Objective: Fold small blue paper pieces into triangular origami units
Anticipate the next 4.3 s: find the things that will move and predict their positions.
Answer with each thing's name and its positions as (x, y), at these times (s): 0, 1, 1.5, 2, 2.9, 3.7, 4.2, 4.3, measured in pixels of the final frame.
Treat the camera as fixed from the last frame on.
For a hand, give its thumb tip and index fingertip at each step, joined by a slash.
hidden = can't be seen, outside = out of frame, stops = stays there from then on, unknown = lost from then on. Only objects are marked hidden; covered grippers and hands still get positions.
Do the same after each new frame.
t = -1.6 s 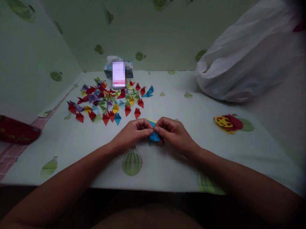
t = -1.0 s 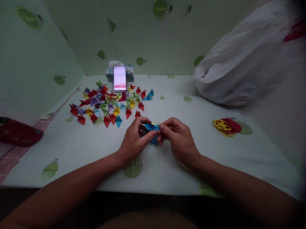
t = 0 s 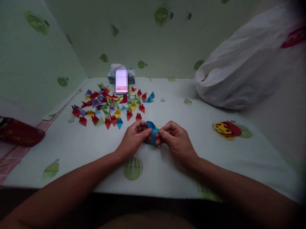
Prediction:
small blue folded paper: (153, 128) (151, 132) (153, 133) (151, 134) (152, 133) (152, 135) stops
right hand: (156, 129)/(163, 133) (153, 132)/(155, 132) (152, 135)/(155, 133) (152, 135)/(155, 134) (154, 131)/(155, 135) (152, 133)/(155, 136) stops

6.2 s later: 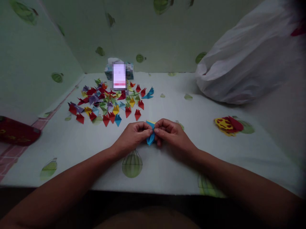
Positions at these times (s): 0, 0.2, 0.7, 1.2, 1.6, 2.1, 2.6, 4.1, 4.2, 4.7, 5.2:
small blue folded paper: (151, 136) (152, 136) (152, 136) (152, 135) (152, 135) (152, 136) (153, 134) (153, 132) (153, 132) (152, 129) (153, 129)
left hand: (155, 130)/(153, 134) (155, 132)/(153, 134) (155, 131)/(153, 135) (155, 130)/(152, 134) (154, 130)/(151, 133) (156, 131)/(153, 135) (157, 135)/(153, 128) (153, 131)/(151, 126) (152, 131)/(151, 127) (153, 126)/(150, 123) (155, 131)/(151, 125)

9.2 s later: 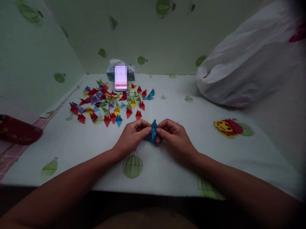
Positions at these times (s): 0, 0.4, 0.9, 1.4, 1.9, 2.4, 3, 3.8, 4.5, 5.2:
right hand: (154, 129)/(157, 131) (154, 129)/(160, 134) (155, 128)/(160, 133) (158, 123)/(159, 128) (155, 130)/(156, 129) (155, 128)/(158, 133) (155, 133)/(156, 130) stops

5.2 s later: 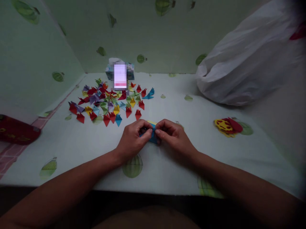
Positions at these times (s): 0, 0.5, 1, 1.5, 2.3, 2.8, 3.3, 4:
small blue folded paper: (153, 131) (153, 133) (153, 134) (154, 134) (151, 136) stops
left hand: (151, 130)/(152, 131) (156, 128)/(154, 134) (157, 130)/(154, 131) (156, 131)/(155, 131) (154, 130)/(153, 134) (155, 131)/(154, 135) (156, 130)/(154, 136) (156, 133)/(155, 134)

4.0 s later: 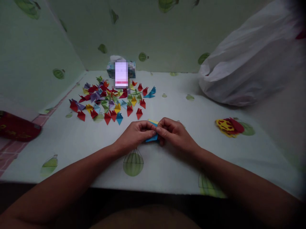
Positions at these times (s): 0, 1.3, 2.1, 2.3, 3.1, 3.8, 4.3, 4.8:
small blue folded paper: (153, 135) (156, 130) stops
left hand: (158, 132)/(156, 133) (156, 128)/(153, 125) (156, 126)/(155, 130) (157, 126)/(155, 130) (156, 125)/(156, 132) (155, 129)/(150, 121) (153, 123)/(154, 125) (155, 125)/(152, 131)
right hand: (155, 127)/(161, 134) (158, 125)/(165, 128) (157, 126)/(161, 133) (156, 128)/(161, 135) (156, 128)/(159, 128) (157, 127)/(159, 128) (157, 126)/(160, 129) (155, 129)/(159, 133)

